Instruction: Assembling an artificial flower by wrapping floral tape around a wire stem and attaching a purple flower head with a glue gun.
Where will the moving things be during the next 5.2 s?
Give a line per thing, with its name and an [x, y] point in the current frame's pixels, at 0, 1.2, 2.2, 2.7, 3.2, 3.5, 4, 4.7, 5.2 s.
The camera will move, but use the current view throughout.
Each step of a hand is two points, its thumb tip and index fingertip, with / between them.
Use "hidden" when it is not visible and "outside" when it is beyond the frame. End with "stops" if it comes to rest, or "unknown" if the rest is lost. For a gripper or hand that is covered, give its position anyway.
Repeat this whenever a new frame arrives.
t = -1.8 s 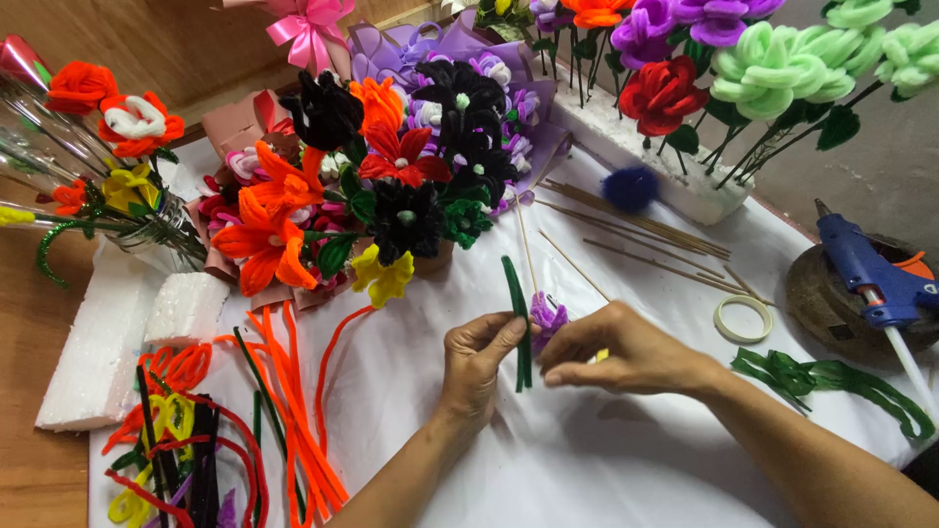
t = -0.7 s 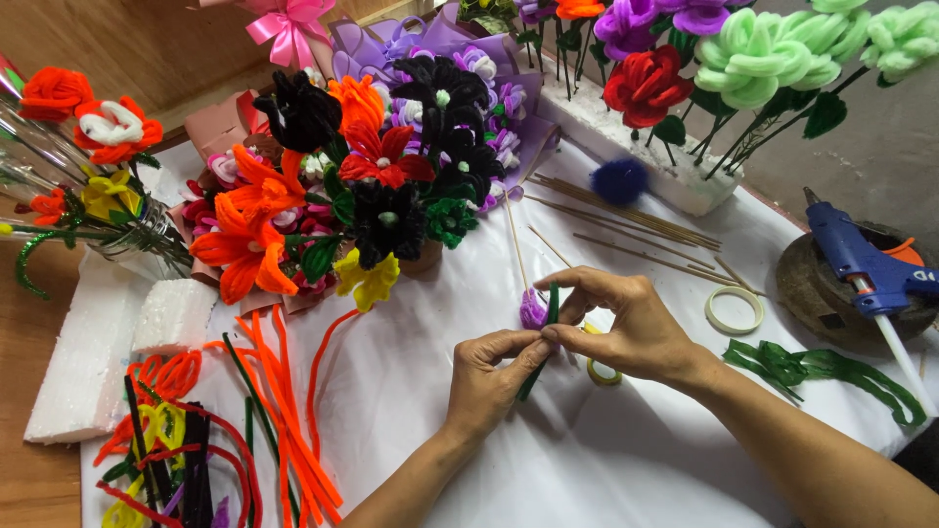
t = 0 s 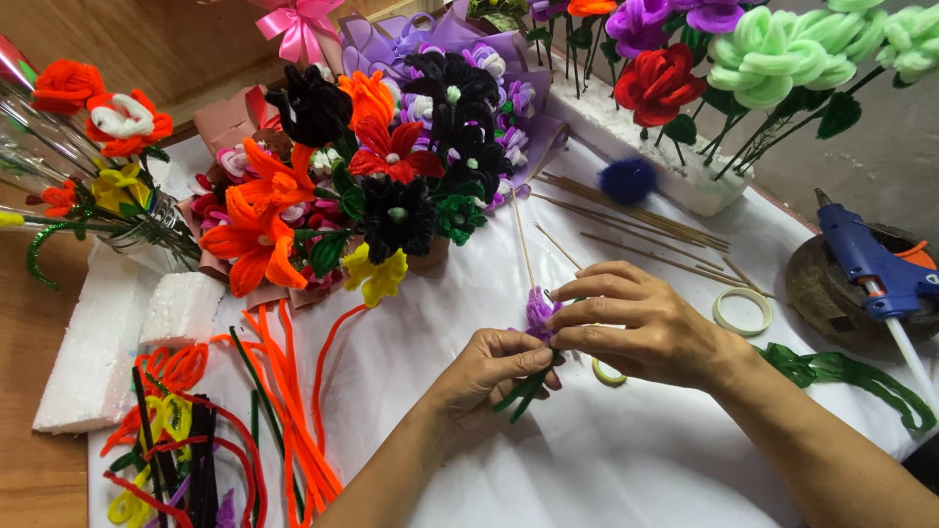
dark green pipe cleaner: [538, 375] [535, 336] [551, 347] [548, 328] [560, 351] [561, 351] [562, 343] [526, 298] [527, 299]
left hand: [552, 351]/[557, 354] [539, 348]/[538, 347] [554, 356]/[555, 356] [552, 349]/[546, 319] [562, 357]/[563, 340] [569, 362]/[559, 349] [565, 351]/[557, 355] [531, 290]/[525, 292] [534, 291]/[533, 292]
right hand: [568, 338]/[552, 344] [542, 350]/[546, 352] [552, 343]/[566, 344] [545, 329]/[570, 347] [552, 322]/[538, 303] [556, 330]/[557, 317] [551, 312]/[567, 319] [547, 314]/[540, 272] [545, 326]/[539, 320]

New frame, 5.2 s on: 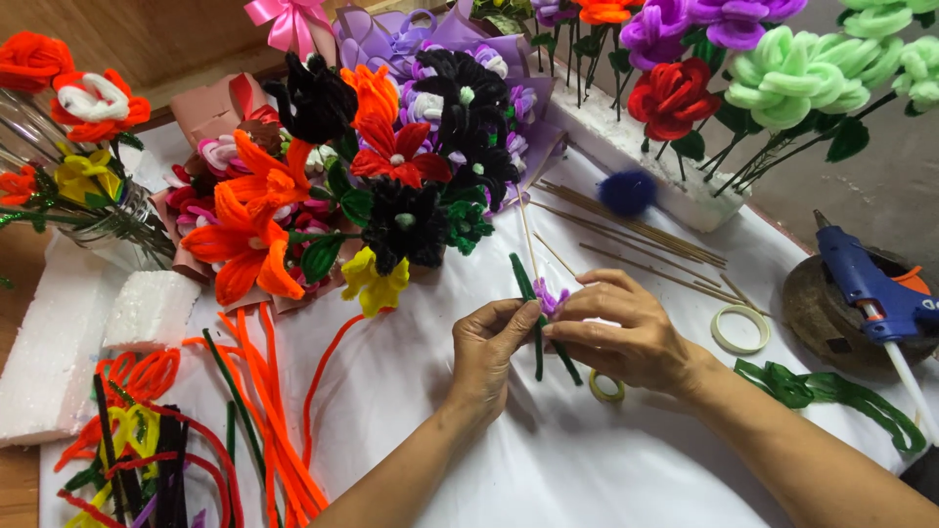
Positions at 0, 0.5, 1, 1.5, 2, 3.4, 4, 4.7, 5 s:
dark green pipe cleaner: [533, 312] [535, 312] [559, 327] [566, 328] [566, 321] [543, 309] [551, 327] [528, 311] [531, 310]
left hand: [538, 303]/[536, 304] [544, 305]/[539, 304] [568, 341]/[558, 333] [570, 353]/[564, 341] [572, 338]/[567, 339] [559, 316]/[553, 314] [556, 326]/[555, 318] [522, 299]/[518, 297] [521, 296]/[520, 290]
right hand: [553, 342]/[548, 336] [555, 320]/[552, 300] [567, 307]/[567, 300] [573, 308]/[563, 297] [575, 300]/[566, 298] [575, 318]/[561, 306] [567, 319]/[561, 315] [547, 333]/[540, 317] [552, 327]/[545, 311]

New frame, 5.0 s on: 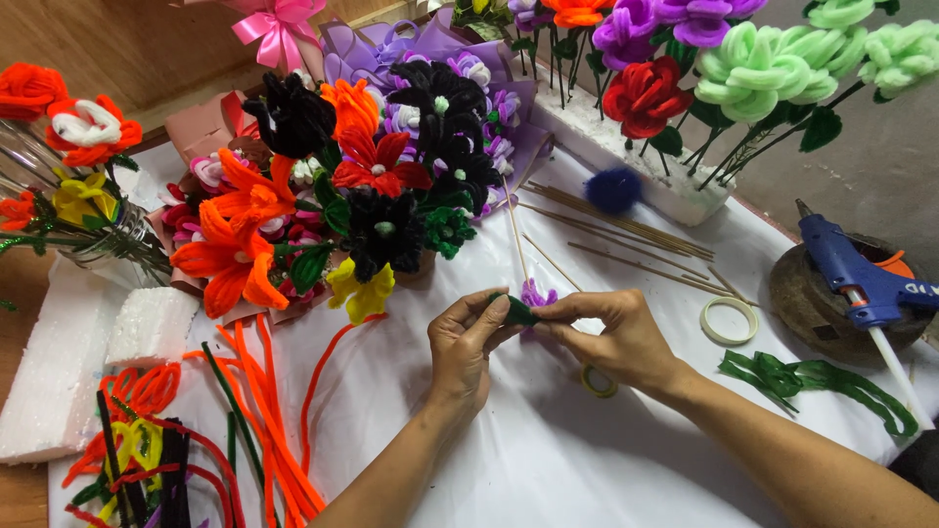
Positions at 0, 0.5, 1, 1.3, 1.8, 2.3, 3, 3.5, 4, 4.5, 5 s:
dark green pipe cleaner: [516, 311] [525, 312] [541, 331] [543, 313] [537, 316] [541, 321] [533, 319] [537, 326] [574, 375] [582, 381] [568, 361]
left hand: [507, 297]/[507, 292] [514, 298]/[518, 292] [544, 349]/[543, 329] [551, 334]/[547, 322] [555, 331]/[550, 324] [557, 340]/[547, 330] [555, 337]/[543, 323] [560, 351]/[548, 333] [580, 397]/[570, 381] [581, 407]/[590, 381] [576, 381]/[571, 372]
right hand: [536, 327]/[528, 311] [556, 310]/[547, 305] [554, 323]/[545, 321] [555, 325]/[545, 285] [553, 321]/[545, 308] [552, 326]/[550, 322] [554, 319]/[549, 298] [557, 310]/[552, 279] [564, 347]/[538, 328] [558, 366]/[553, 351] [560, 344]/[553, 345]

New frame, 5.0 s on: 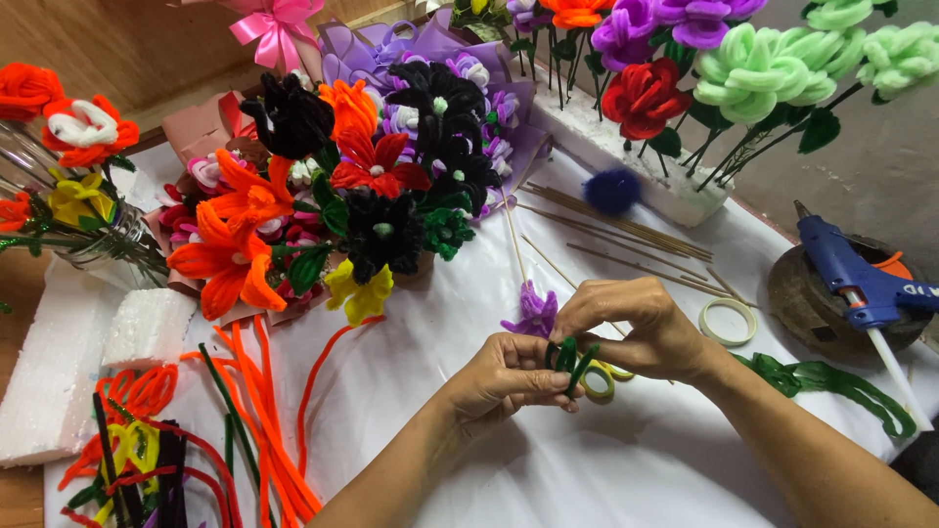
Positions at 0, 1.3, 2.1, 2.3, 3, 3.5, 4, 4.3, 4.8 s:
dark green pipe cleaner: [569, 361] [559, 330] [538, 310] [538, 307] [556, 329] [544, 326] [529, 318] [532, 325] [507, 343]
left hand: [576, 381]/[572, 372] [566, 353]/[561, 328] [549, 329]/[548, 313] [554, 326]/[551, 312] [559, 346]/[565, 330] [559, 354]/[554, 311] [543, 329]/[546, 307] [541, 327]/[548, 325] [539, 334]/[544, 325]
right hand: [561, 344]/[554, 345] [561, 301]/[560, 310] [575, 290]/[559, 274] [556, 320]/[547, 304] [559, 324]/[563, 307] [567, 309]/[562, 300] [553, 315]/[552, 314] [552, 320]/[545, 322] [551, 324]/[542, 323]

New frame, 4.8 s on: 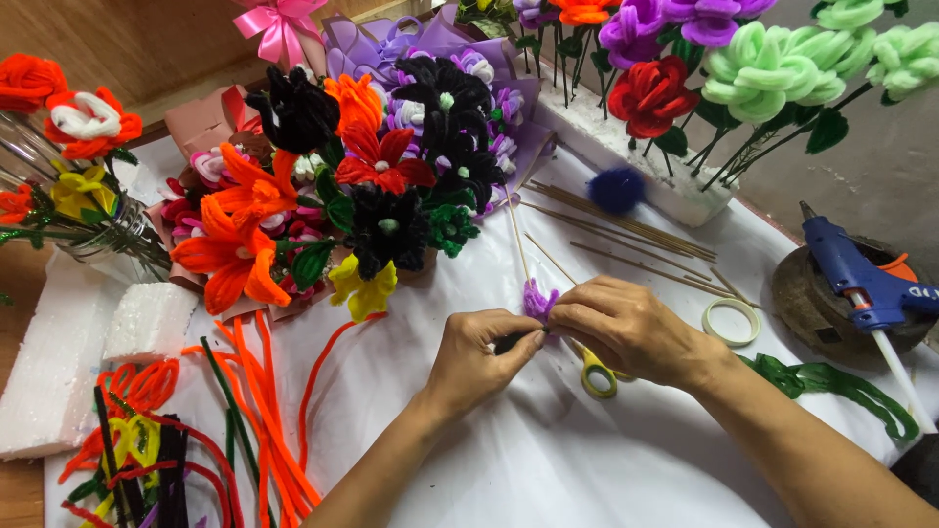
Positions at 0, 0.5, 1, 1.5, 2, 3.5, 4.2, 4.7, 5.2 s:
dark green pipe cleaner: [511, 342] [519, 335] [518, 339] [524, 322] [532, 329] [506, 303] [515, 300] [531, 300] [555, 316]
left hand: [542, 334]/[547, 324] [537, 330]/[541, 328] [542, 338]/[545, 333] [529, 329]/[532, 328] [528, 333]/[537, 330] [536, 310]/[528, 307] [536, 319]/[530, 310] [537, 317]/[535, 310] [551, 340]/[552, 334]
right hand: [555, 324]/[546, 323] [560, 308]/[549, 313] [552, 326]/[546, 328] [548, 326]/[543, 313] [548, 327]/[543, 330] [548, 318]/[534, 317] [535, 336]/[531, 338] [553, 301]/[547, 284] [559, 309]/[553, 305]

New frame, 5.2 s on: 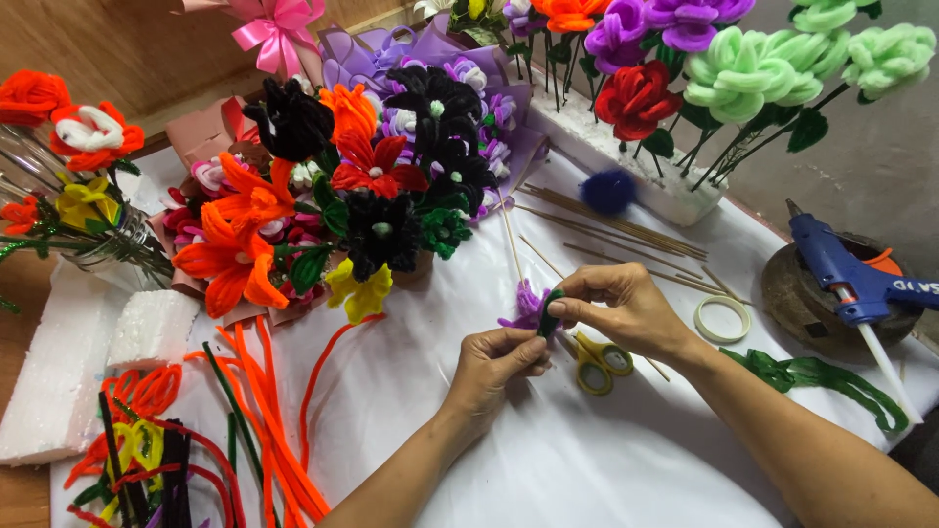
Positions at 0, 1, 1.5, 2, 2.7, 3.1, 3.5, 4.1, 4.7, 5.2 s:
dark green pipe cleaner: [547, 315] [539, 321] [536, 326] [555, 344] [551, 335] [550, 332] [505, 327] [507, 321] [548, 339] [537, 330]
left hand: [545, 339]/[546, 333] [539, 346]/[540, 328] [538, 348]/[538, 338] [557, 369]/[559, 361] [553, 359]/[554, 349] [551, 357]/[545, 352] [532, 337]/[526, 338] [528, 335]/[526, 330] [551, 357]/[544, 344] [545, 351]/[547, 351]
right hand: [550, 308]/[545, 304] [543, 326]/[541, 322] [548, 319]/[533, 308] [564, 348]/[547, 330] [556, 335]/[544, 318] [552, 328]/[547, 318] [532, 356]/[535, 336] [529, 348]/[529, 339] [539, 326]/[530, 308] [547, 322]/[540, 319]

